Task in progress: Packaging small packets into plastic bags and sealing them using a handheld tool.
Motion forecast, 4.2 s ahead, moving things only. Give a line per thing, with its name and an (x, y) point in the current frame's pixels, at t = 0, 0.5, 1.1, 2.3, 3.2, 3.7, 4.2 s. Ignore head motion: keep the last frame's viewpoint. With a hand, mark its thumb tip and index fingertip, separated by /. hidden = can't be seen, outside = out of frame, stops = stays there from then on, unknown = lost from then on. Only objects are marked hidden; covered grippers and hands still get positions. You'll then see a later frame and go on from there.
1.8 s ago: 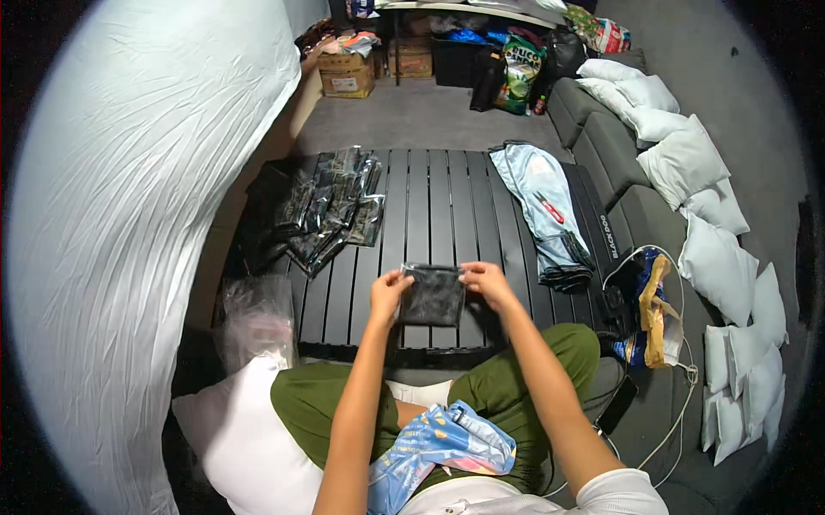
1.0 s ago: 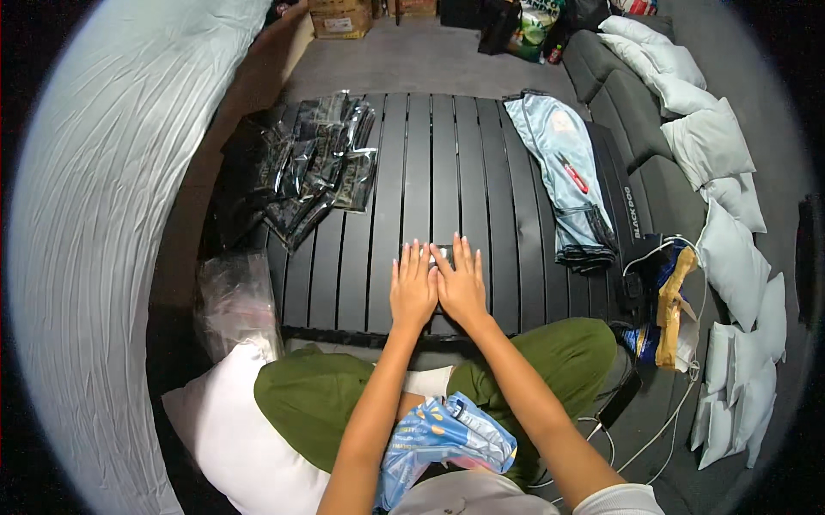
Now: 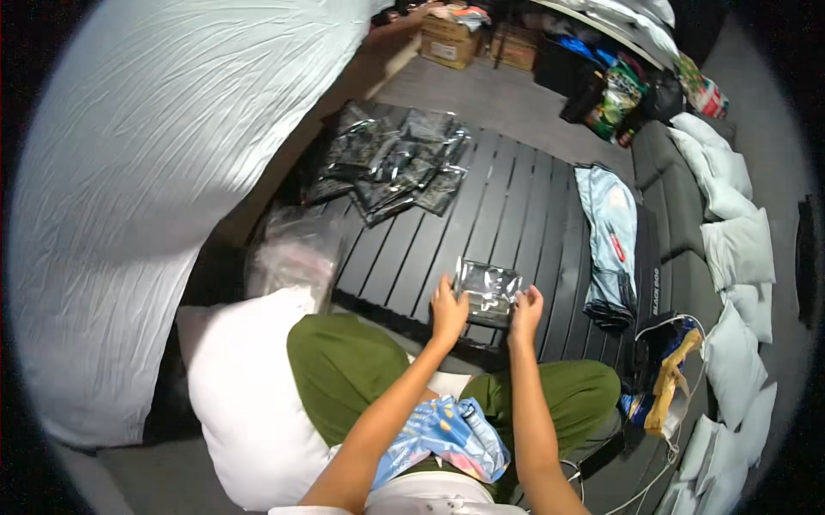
dark folded fabric packet in clear plastic: (487, 292) (435, 251) (407, 151) stops
red-handled thread snips: (616, 247) (616, 247) (616, 247) (616, 247) (620, 270) (610, 280) (686, 237)
light blue arm sleeve with black cuffs: (612, 238) (612, 238) (612, 238) (612, 238) (603, 225) (610, 228) (630, 226)
left hand: (465, 294)/(443, 274) (393, 260)/(383, 242) (275, 192)/(280, 188) (403, 263)/(407, 242) (594, 296)/(600, 269) (582, 308)/(589, 293) (603, 315)/(604, 286)
right hand: (519, 292)/(528, 286) (466, 225)/(465, 222) (431, 255)/(430, 249) (587, 244)/(589, 232) (602, 270)/(606, 275) (593, 291)/(600, 288) (657, 236)/(671, 252)

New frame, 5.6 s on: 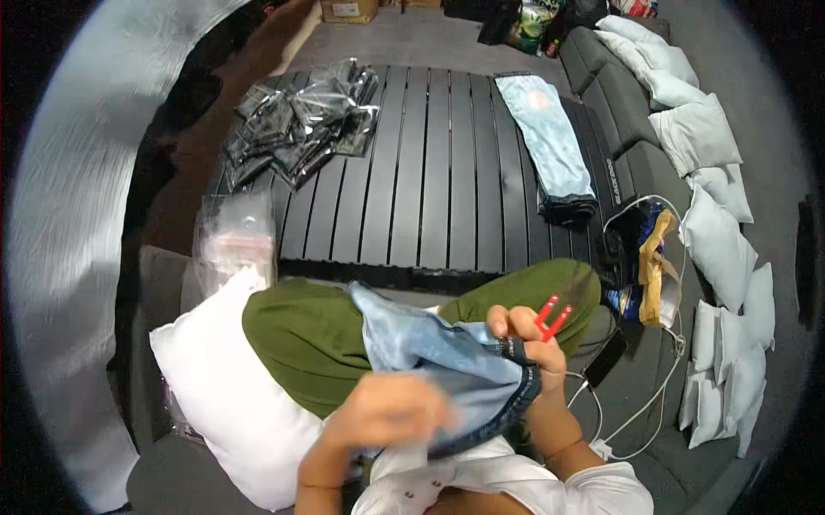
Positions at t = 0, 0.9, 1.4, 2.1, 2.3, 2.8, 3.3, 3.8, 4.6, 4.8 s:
red-handled thread snips: (557, 313) (491, 372) (471, 344) (450, 313) (594, 317) (510, 337) (430, 350) (423, 365) (407, 371) (409, 372)
light blue arm sleeve with black cuffs: (445, 363) (400, 331) (381, 339) (270, 380) (335, 419) (431, 392) (420, 396) (410, 394) (412, 400) (414, 401)
left hand: (424, 452)/(442, 417) (389, 336)/(379, 325) (355, 362)/(373, 364) (137, 443)/(152, 434) (151, 429)/(159, 413) (375, 357)/(389, 352) (375, 367)/(368, 340) (384, 369)/(379, 341) (389, 373)/(386, 348) (387, 373)/(387, 348)
right hand: (523, 353)/(538, 345) (434, 358)/(470, 370) (387, 391)/(422, 384) (441, 328)/(458, 312) (542, 346)/(572, 323) (525, 338)/(508, 339) (428, 373)/(432, 358) (416, 379)/(426, 364) (397, 386)/(417, 374) (398, 386)/(418, 374)

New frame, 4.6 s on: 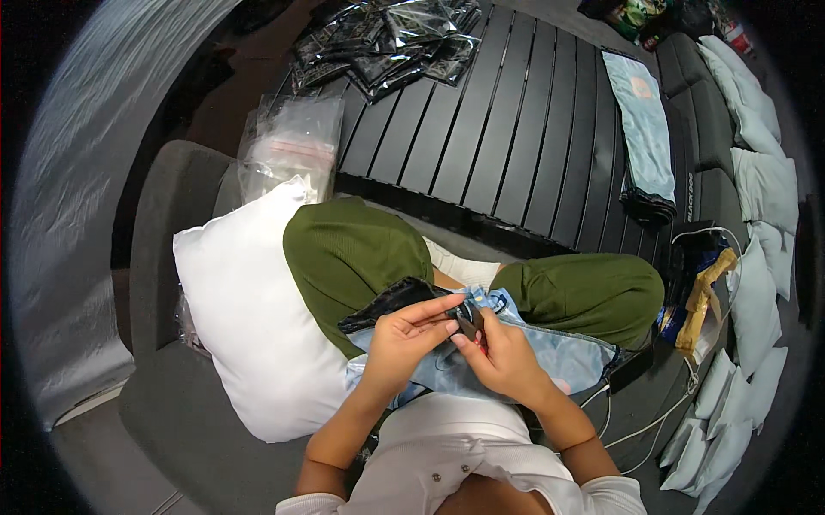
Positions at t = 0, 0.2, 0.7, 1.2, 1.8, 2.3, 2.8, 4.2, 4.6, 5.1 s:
red-handled thread snips: (472, 328) (474, 329) (473, 331) (517, 307) (490, 329) (486, 320) (480, 321) (490, 330) (486, 336) (486, 336)
left hand: (453, 326)/(455, 296) (450, 325)/(455, 297) (451, 327)/(456, 300) (447, 328)/(450, 292) (453, 334)/(447, 284) (452, 334)/(442, 279) (450, 333)/(433, 274) (439, 321)/(441, 298) (446, 329)/(429, 286) (450, 332)/(436, 291)
right hand: (455, 342)/(478, 333) (456, 342)/(479, 334) (457, 341)/(477, 331) (490, 322)/(504, 309) (474, 340)/(496, 330) (465, 334)/(488, 325) (462, 333)/(483, 321) (470, 340)/(495, 324) (467, 346)/(489, 330) (468, 346)/(489, 335)

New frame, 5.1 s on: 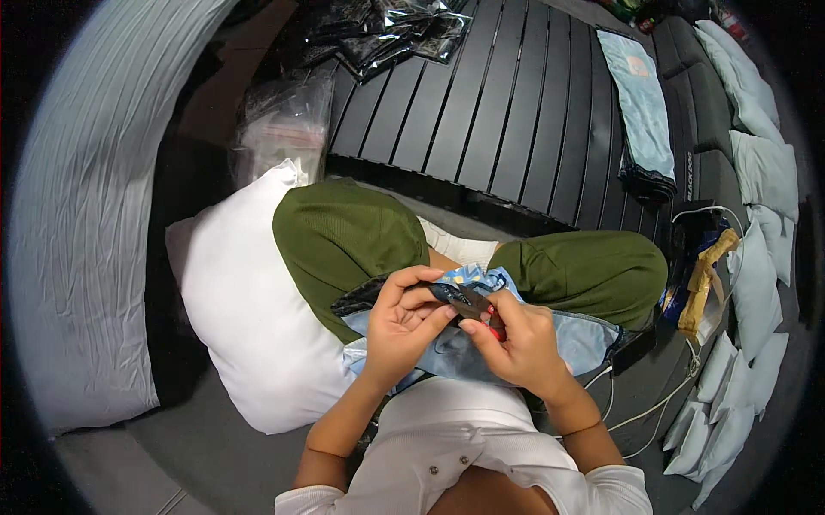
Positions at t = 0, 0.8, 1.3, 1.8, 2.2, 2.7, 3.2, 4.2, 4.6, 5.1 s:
red-handled thread snips: (485, 315) (500, 301) (490, 319) (486, 314) (483, 311) (485, 309) (490, 318) (480, 311) stops
right hand: (466, 326)/(489, 314) (485, 314)/(503, 311) (471, 328)/(494, 321) (468, 326)/(493, 321) (469, 322)/(492, 321) (475, 317)/(492, 316) (471, 328)/(494, 321) stops

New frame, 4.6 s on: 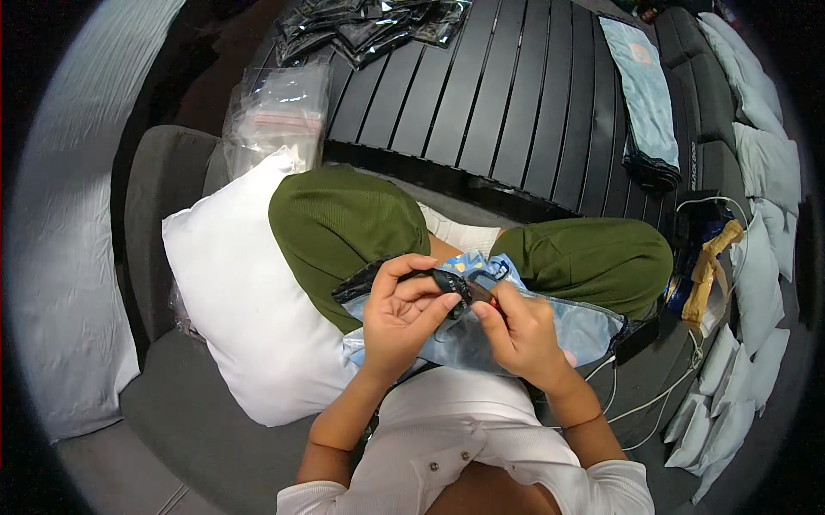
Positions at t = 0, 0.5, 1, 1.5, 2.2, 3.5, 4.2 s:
red-handled thread snips: (487, 299) (489, 298) (513, 282) (485, 300) (483, 296) (484, 290) (521, 159)
light blue arm sleeve with black cuffs: (473, 341) (472, 340) (481, 325) (470, 336) (470, 336) (473, 336) (498, 316)
left hand: (447, 301)/(425, 258) (448, 299)/(430, 256) (435, 288)/(424, 241) (443, 298)/(423, 238) (447, 298)/(425, 238) (447, 296)/(429, 240) (431, 277)/(418, 233)
right hand: (471, 311)/(494, 311) (470, 316)/(496, 311) (502, 290)/(519, 293) (470, 318)/(495, 311) (470, 306)/(496, 307) (474, 298)/(497, 301) (521, 164)/(533, 167)

